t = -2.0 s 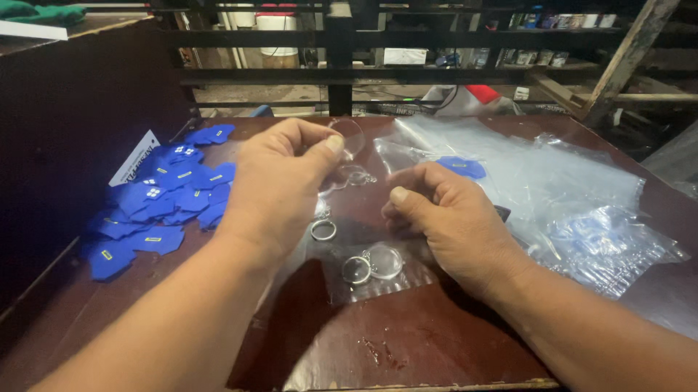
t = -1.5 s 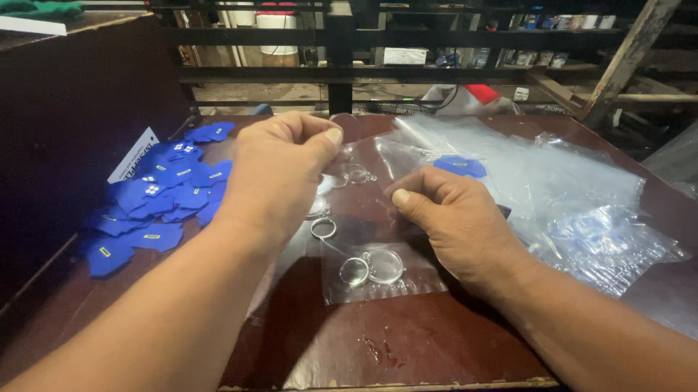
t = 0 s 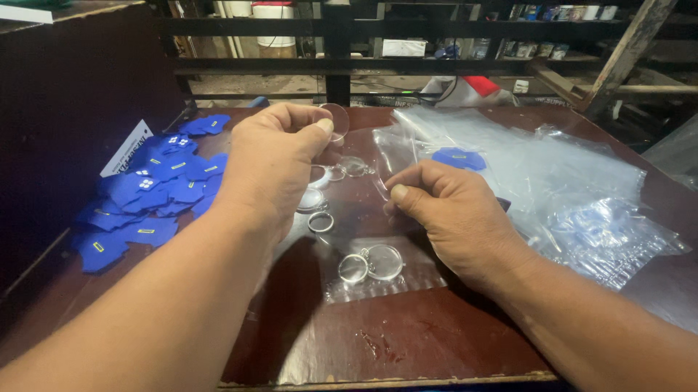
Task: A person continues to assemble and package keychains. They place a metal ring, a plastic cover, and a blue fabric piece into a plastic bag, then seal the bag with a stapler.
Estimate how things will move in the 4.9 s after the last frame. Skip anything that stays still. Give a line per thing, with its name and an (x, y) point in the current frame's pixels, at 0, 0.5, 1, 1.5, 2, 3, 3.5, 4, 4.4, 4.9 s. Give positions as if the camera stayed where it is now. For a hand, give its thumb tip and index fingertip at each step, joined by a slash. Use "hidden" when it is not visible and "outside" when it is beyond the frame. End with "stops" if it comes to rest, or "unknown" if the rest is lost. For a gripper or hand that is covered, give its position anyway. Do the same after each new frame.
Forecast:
clear plastic bag with keychain: (365, 226) (367, 231) (369, 231) (372, 229) (373, 229) (383, 239) (380, 235) (379, 224) (373, 221) (367, 221)
clear round plastic cover: (332, 121) (348, 127) (346, 113) (348, 112) (360, 129) (354, 133) (351, 152) (360, 146) (356, 157) (356, 142)
left hand: (329, 127)/(333, 122) (347, 129)/(351, 127) (346, 110)/(345, 116) (354, 114)/(350, 113) (361, 122)/(365, 129) (356, 124)/(358, 136) (346, 118)/(352, 121) (350, 188)/(343, 175) (360, 185)/(351, 190) (353, 173)/(348, 172)
right hand: (394, 191)/(384, 193) (392, 196)/(385, 196) (394, 186)/(392, 200) (393, 179)/(399, 181) (396, 175)/(397, 183) (394, 175)/(400, 184) (396, 167)/(397, 178) (404, 165)/(399, 171) (394, 182)/(392, 182) (396, 158)/(390, 162)

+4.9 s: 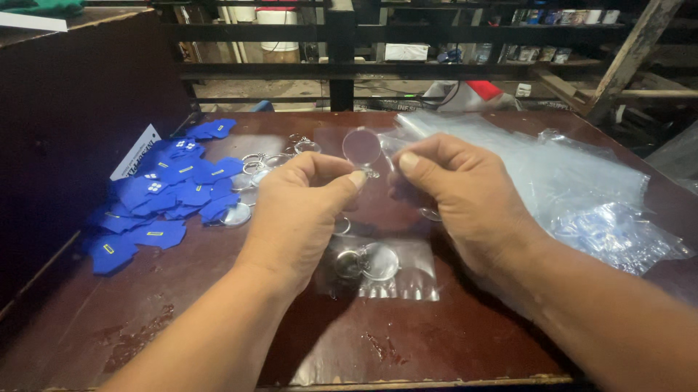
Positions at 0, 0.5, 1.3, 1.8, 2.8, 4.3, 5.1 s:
clear plastic bag with keychain: (373, 223) (374, 216) (370, 219) (359, 227) (355, 216) (346, 220) (352, 219)
clear round plastic cover: (362, 146) (365, 147) (343, 171) (353, 186) (406, 117) hidden (378, 228)
left hand: (359, 176)/(354, 175) (360, 179)/(354, 180) (364, 174)/(359, 176) (353, 211)/(363, 194) (343, 138)/(345, 142) (330, 182)/(318, 192) (330, 183)/(331, 176)
right hand: (402, 161)/(396, 166) (396, 152)/(388, 159) (398, 149)/(393, 135) (363, 216)/(358, 195) (412, 110)/(416, 121) (383, 224)/(384, 211) (384, 233)/(394, 226)

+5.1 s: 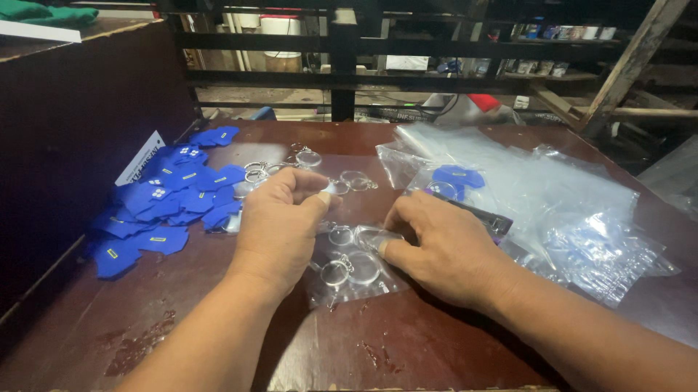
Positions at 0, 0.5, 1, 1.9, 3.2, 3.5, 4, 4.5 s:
clear plastic bag with keychain: (351, 231) (352, 235) (354, 239) (352, 233) (354, 230) (354, 230) (353, 237) (355, 247)
clear round plastic cover: (376, 240) (404, 223) (395, 232) (401, 229) (410, 206) (418, 188) (377, 164) (379, 157)
left hand: (331, 196)/(332, 189) (321, 198)/(326, 191) (333, 200)/(328, 188) (328, 186)/(324, 207) (328, 202)/(330, 188) (329, 202)/(329, 190) (335, 184)/(334, 207) (331, 193)/(331, 206)
right hand: (382, 245)/(392, 238) (397, 225)/(396, 232) (390, 236)/(386, 242) (393, 232)/(391, 240) (415, 208)/(403, 193) (418, 181)/(419, 185) (376, 162)/(379, 161) (380, 153)/(380, 152)

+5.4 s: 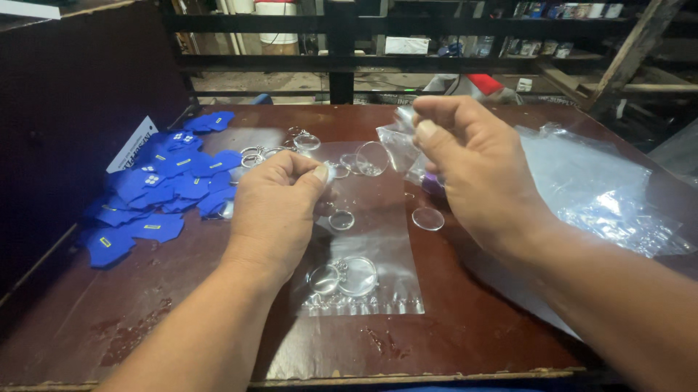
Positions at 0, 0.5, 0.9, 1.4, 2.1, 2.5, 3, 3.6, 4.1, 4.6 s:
clear plastic bag with keychain: (358, 226) (358, 225) (357, 225) (353, 227) (356, 218) (357, 217) (357, 216) (357, 216) (355, 217) (345, 212)
clear round plastic cover: (372, 158) (370, 156) (370, 157) (381, 159) (367, 144) (365, 145) (367, 147) (368, 148) (355, 263) (347, 262)
left hand: (326, 170)/(324, 184) (326, 168)/(324, 179) (326, 170)/(326, 178) (327, 171)/(327, 185) (317, 162)/(317, 170) (317, 161)/(317, 169) (317, 163)/(317, 170) stops
right hand: (421, 127)/(408, 108) (405, 133)/(398, 121) (386, 149)/(383, 154) (378, 168)/(371, 150) (389, 183)/(381, 171) (393, 187)/(388, 190) (397, 187)/(391, 197) (395, 183)/(386, 165) (411, 168)/(404, 151) (350, 253)/(355, 252)

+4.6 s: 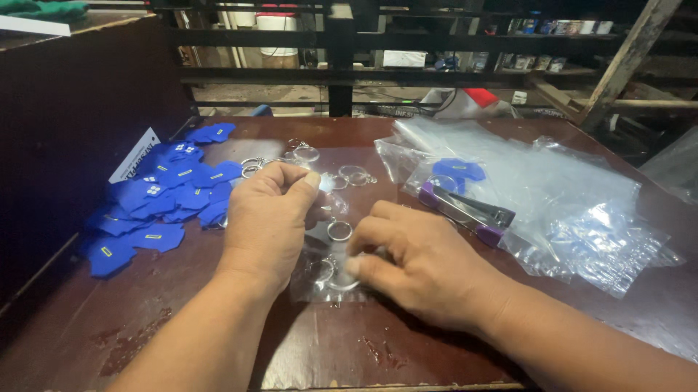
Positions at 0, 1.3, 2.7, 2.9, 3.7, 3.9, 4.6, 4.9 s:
clear round plastic cover: (345, 272) (408, 202) (405, 202) (396, 197) (374, 154) (374, 158) (380, 147) (376, 149)
left hand: (316, 178)/(316, 187) (321, 178)/(319, 189) (322, 179)/(320, 191) (324, 178)/(321, 191) (328, 179)/(324, 192) stops
right hand: (348, 264)/(353, 263) (411, 195)/(395, 181) (405, 196)/(391, 181) (398, 195)/(402, 194) (370, 143)/(385, 151) (372, 152)/(379, 156) (373, 138)/(386, 144) (371, 137)/(380, 142)

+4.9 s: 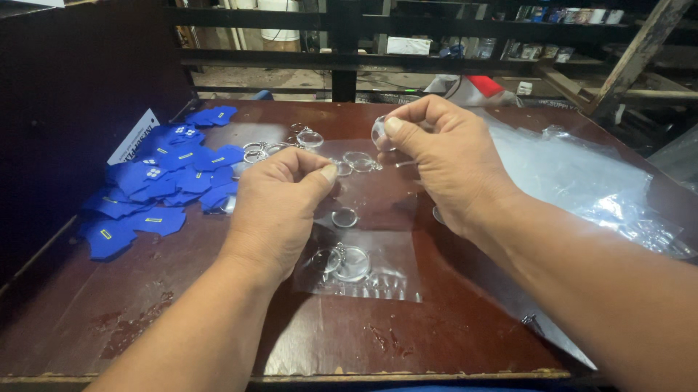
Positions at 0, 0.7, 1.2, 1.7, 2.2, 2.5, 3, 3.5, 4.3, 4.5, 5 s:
clear round plastic cover: (386, 133) (387, 126) (388, 116) (383, 135) (381, 138) (382, 140) (429, 272) (429, 272) (426, 262) (425, 259) (424, 253)
right hand: (381, 120)/(390, 126) (385, 116)/(394, 119) (389, 100)/(396, 107) (380, 121)/(390, 127) (378, 126)/(385, 131) (379, 126)/(386, 132) (421, 109)/(398, 110) (396, 251)/(406, 249) (421, 261)/(410, 252) (425, 267)/(408, 248) (412, 263)/(425, 245)

